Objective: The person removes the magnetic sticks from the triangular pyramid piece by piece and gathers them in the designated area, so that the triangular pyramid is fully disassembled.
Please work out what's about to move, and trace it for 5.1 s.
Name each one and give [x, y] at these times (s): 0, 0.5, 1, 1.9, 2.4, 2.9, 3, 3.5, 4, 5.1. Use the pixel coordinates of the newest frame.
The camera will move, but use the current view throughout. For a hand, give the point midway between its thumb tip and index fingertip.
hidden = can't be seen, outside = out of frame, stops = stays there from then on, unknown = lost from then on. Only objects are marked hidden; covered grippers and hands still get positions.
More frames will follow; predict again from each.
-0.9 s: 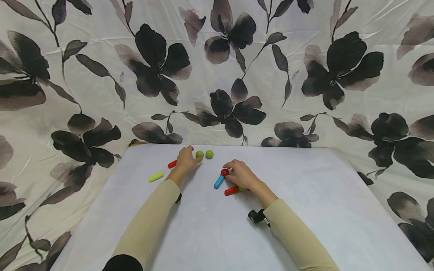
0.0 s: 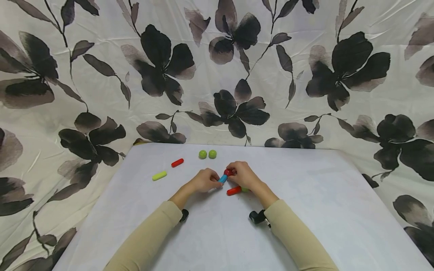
blue magnetic stick: [223, 179] [223, 182] [207, 178] [163, 164] stops
left hand: [215, 183] [214, 184] [199, 180] [155, 166] [154, 165] [177, 167] [187, 171] [213, 180] [219, 176] [215, 176]
right hand: [220, 173] [220, 173] [221, 173] [220, 173] [220, 174] [223, 175] [225, 177] [226, 179] [225, 180] [223, 185]

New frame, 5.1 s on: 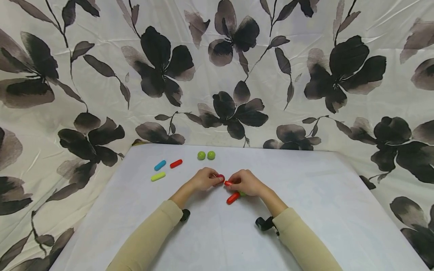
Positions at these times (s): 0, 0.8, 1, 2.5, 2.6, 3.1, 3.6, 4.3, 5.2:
red magnetic ball: [220, 178] [218, 160] stops
red magnetic stick: [229, 184] [228, 184] [228, 184] [231, 185] [231, 185] [232, 187] [229, 185] [196, 175] [179, 173]
left hand: [214, 177] [213, 161] [212, 160] [222, 186] [223, 186] [223, 186] [220, 185] [189, 176] [171, 175]
right hand: [221, 186] [220, 187] [220, 186] [233, 187] stops

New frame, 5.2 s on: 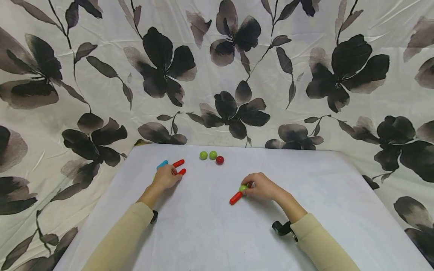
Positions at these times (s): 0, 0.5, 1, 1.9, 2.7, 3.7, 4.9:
red magnetic stick: [235, 198] [235, 196] [235, 193] [234, 191] [229, 187] [181, 185] [158, 188]
left hand: [173, 175] [191, 178] [221, 192] [224, 193] [220, 189] [174, 188] [151, 192]

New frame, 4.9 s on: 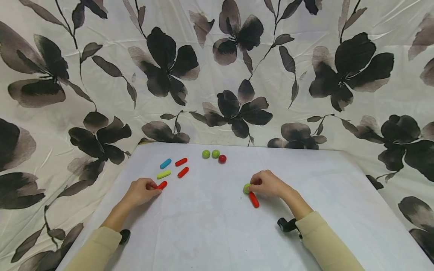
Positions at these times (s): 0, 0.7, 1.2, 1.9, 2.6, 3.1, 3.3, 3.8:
red magnetic stick: [254, 199] [249, 200] [240, 192] [236, 189] [230, 191] [188, 184] [183, 184] [181, 186]
left hand: [154, 190] [177, 180] [216, 192] [226, 189] [220, 191] [180, 185] [175, 185] [173, 190]

